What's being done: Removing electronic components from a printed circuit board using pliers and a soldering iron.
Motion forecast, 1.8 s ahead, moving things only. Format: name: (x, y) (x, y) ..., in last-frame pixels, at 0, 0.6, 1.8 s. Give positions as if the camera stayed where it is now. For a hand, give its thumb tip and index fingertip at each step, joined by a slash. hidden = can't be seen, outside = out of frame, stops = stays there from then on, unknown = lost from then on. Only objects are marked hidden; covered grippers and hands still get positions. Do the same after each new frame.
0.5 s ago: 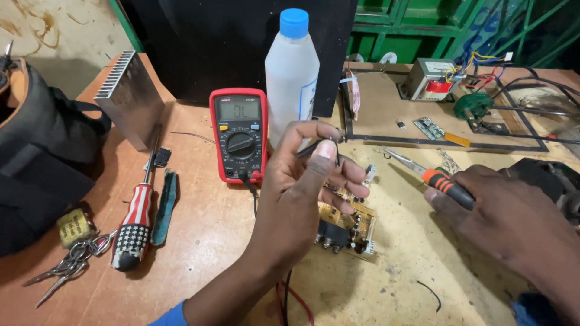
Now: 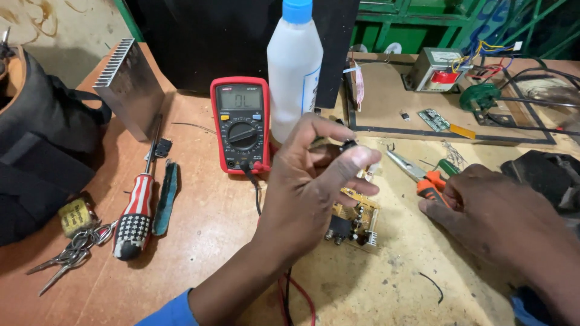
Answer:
orange-handled needle-nose pliers: (424, 183) (405, 163) (405, 163)
small black electronic component: (349, 146) (388, 194) (399, 190)
left hand: (366, 153)/(351, 143) (401, 211)/(390, 193) (389, 202)/(381, 195)
right hand: (424, 202)/(462, 219) (407, 195)/(383, 184) (415, 194)/(399, 179)

